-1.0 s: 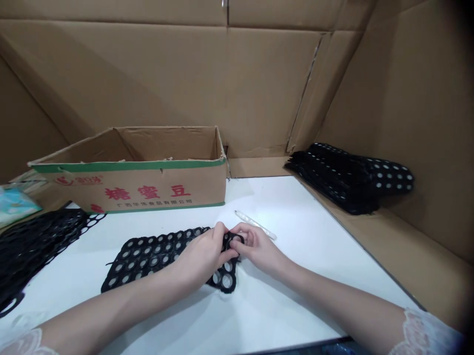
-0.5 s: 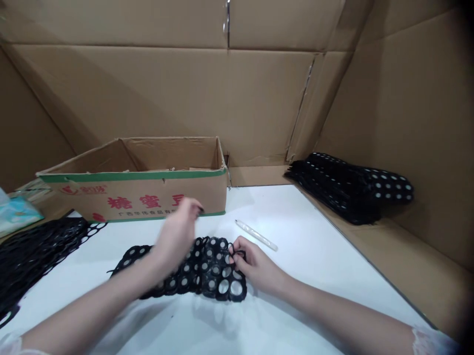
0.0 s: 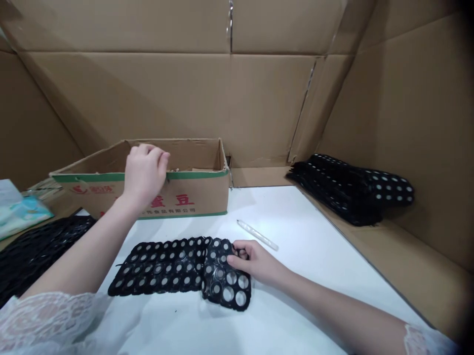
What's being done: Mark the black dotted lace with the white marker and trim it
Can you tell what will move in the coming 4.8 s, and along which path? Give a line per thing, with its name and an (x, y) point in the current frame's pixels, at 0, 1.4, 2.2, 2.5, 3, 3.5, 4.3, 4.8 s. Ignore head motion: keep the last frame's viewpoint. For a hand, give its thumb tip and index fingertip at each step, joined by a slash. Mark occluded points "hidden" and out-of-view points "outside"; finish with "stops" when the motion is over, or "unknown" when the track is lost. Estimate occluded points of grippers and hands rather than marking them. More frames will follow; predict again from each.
black dotted lace strip: (185, 269) (197, 265) (208, 273) (202, 266) (213, 275) (205, 262) (195, 245) (199, 249)
left hand: (170, 162)/(169, 167) (158, 156)/(157, 158) (217, 255)/(220, 256) (161, 179)/(168, 174) (229, 253)/(225, 252) (186, 184)/(187, 183) (226, 275)/(216, 268) (224, 273)/(223, 268)
right hand: (226, 259)/(233, 264) (230, 257)/(227, 262) (227, 262)/(222, 263) (228, 257)/(223, 262) (230, 257)/(227, 260) (229, 251)/(229, 261) (227, 284)/(232, 279) (228, 270)/(235, 286)

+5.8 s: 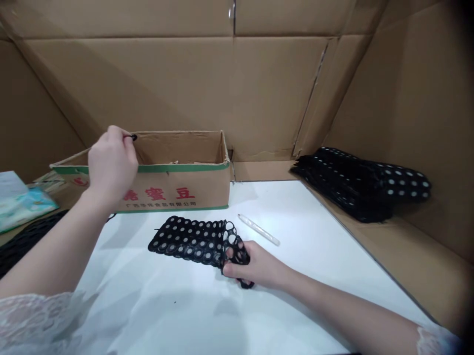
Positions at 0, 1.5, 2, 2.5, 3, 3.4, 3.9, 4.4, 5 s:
black dotted lace strip: (201, 245) (202, 242) (193, 228) (198, 226) (213, 248) (213, 251) (220, 252) (215, 233) (208, 231)
left hand: (134, 142)/(133, 137) (169, 147)/(162, 151) (237, 250)/(236, 229) (233, 236)/(233, 234) (191, 185)/(193, 184) (173, 142)/(175, 142) (241, 268)/(230, 247) (229, 246)/(224, 252) (226, 244)/(228, 246)
right hand: (225, 267)/(232, 265) (231, 251)/(235, 250) (234, 240)/(231, 239) (234, 238)/(233, 241) (235, 234)/(237, 241) (231, 246)/(242, 250) (231, 242)/(236, 242) (225, 265)/(231, 261) (225, 252)/(231, 258)

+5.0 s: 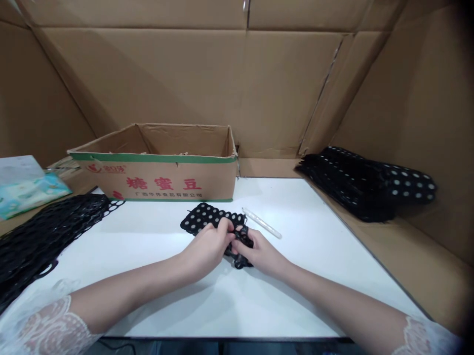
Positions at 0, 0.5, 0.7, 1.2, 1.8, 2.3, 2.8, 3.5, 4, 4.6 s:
black dotted lace strip: (215, 220) (223, 234) (219, 235) (228, 237) (233, 250) (231, 242) (224, 240) (235, 243) (225, 239) (229, 241)
small black lace scrap: hidden (206, 192) (158, 123) hidden hidden hidden hidden hidden hidden hidden
left hand: (231, 233)/(233, 235) (200, 189)/(201, 189) (154, 121)/(155, 116) (226, 192)/(221, 185) (239, 230)/(252, 222) (217, 208)/(224, 208) (178, 131)/(177, 138) (234, 249)/(227, 247) unknown
right hand: (230, 240)/(235, 246) (233, 237)/(237, 244) (232, 240)/(235, 241) (240, 239)/(237, 217) (239, 228)/(237, 235) (238, 230)/(245, 241) (237, 244)/(243, 245) (233, 250)/(232, 250) (233, 244)/(237, 247) (240, 235)/(242, 234)

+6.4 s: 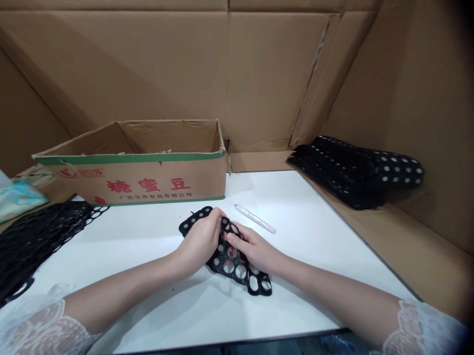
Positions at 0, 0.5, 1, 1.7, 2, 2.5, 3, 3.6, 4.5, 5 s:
black dotted lace strip: (227, 253) (220, 247) (230, 249) (223, 245) (229, 243) (233, 249) (234, 252) (235, 257) (227, 247) (231, 251)
left hand: (219, 220)/(225, 223) (167, 118)/(162, 126) (226, 246)/(222, 241) unknown
right hand: (226, 233)/(225, 238) (223, 261)/(230, 258) (224, 239)/(226, 242) (226, 241)/(230, 240) (227, 243)/(232, 237) (229, 241)/(231, 239) (227, 238)/(230, 236) (226, 235)/(226, 241) (227, 236)/(232, 239) (233, 226)/(230, 231)

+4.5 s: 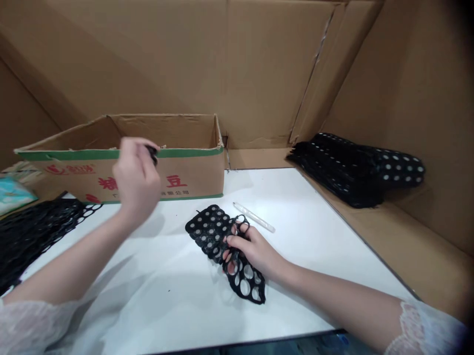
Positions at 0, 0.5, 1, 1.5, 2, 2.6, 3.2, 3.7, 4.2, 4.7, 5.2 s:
black dotted lace strip: (225, 247) (230, 251) (230, 253) (226, 249) (227, 251) (227, 250) (229, 249) (236, 257) (236, 260) (231, 261) (232, 265)
left hand: (154, 154)/(163, 151) (218, 202)/(214, 195) (226, 222)/(230, 225) (159, 161)/(165, 154) (207, 198)/(208, 195) (202, 183)/(199, 184) (201, 169)/(200, 168) (229, 243)/(226, 248) (226, 232)/(227, 223) (220, 232)/(228, 225) (226, 224)/(226, 231)
right hand: (226, 236)/(231, 239) (231, 225)/(229, 231) (232, 233)/(229, 234) (231, 240)/(229, 241) (230, 235)/(226, 232) (231, 235)/(233, 235) (233, 232)/(233, 233) (231, 231)/(230, 236) (230, 228)/(222, 230) (227, 234)/(220, 238) (228, 236)/(224, 244)

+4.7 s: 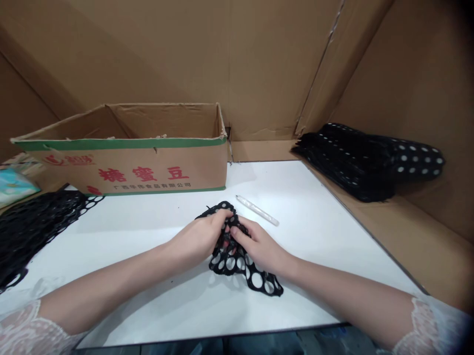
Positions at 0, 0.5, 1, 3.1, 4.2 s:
black dotted lace strip: (234, 254) (235, 259) (238, 252) (235, 250) (241, 245)
left hand: (223, 225)/(231, 218) (229, 217)/(229, 224) (140, 99)/(153, 108) unknown
right hand: (230, 227)/(223, 231) (231, 229)/(228, 237) (233, 229)/(241, 243) (231, 238)/(228, 232) (236, 230)/(236, 227)

